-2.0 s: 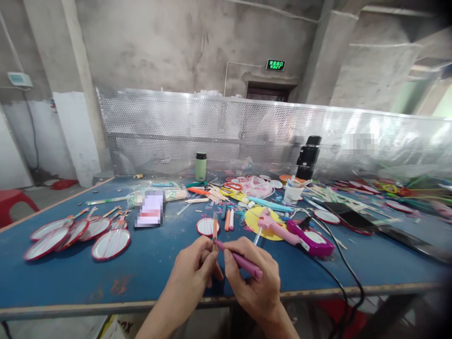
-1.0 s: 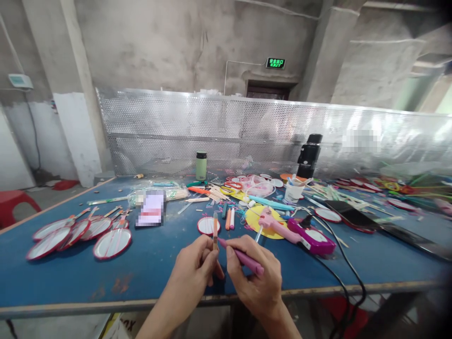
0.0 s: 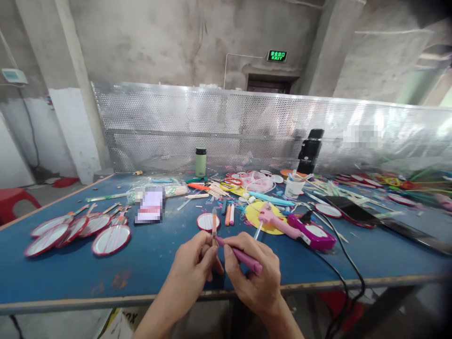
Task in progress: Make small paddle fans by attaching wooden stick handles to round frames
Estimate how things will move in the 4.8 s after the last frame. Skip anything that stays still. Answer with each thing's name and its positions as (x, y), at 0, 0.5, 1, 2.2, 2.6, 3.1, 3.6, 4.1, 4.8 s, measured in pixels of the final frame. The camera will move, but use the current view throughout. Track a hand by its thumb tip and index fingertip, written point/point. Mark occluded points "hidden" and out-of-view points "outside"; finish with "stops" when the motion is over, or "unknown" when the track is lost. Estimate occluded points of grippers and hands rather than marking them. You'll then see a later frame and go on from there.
pink-purple marker pen: (239, 254) (239, 255) (242, 255) (242, 256) (239, 254) (241, 254) (241, 253) (249, 255) (253, 252)
right hand: (229, 249)/(222, 249) (227, 250)/(219, 248) (229, 249)/(223, 248) (228, 251)/(222, 249) (229, 249)/(223, 247) (229, 247)/(223, 245) (229, 247)/(222, 245) (238, 249)/(231, 254) (244, 244)/(233, 247)

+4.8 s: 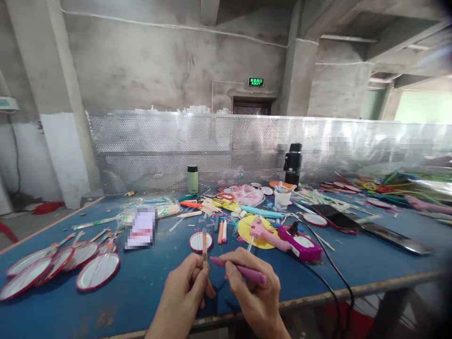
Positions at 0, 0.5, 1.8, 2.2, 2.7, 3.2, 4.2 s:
pink-purple marker pen: (239, 269) (239, 266) (231, 268) (231, 269) (230, 270) stops
right hand: (230, 262)/(220, 265) (229, 260)/(222, 260) (221, 261)/(215, 266) (221, 261)/(214, 265) (220, 263)/(213, 267) stops

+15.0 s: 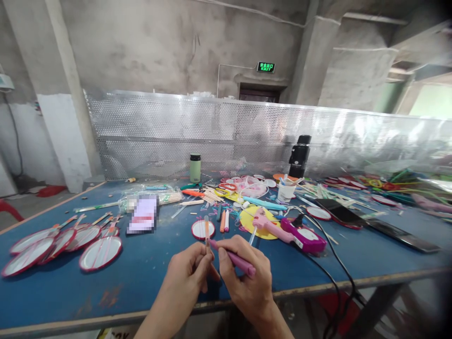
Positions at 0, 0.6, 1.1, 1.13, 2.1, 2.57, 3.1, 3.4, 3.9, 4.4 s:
right hand: (222, 251)/(213, 251) (222, 252)/(213, 251) (230, 250)/(222, 251) (230, 250)/(222, 251) (224, 255)/(216, 258) (222, 256)/(215, 258) (222, 256)/(215, 258) (222, 255)/(216, 257) (222, 256)/(214, 258) (224, 253)/(216, 254)

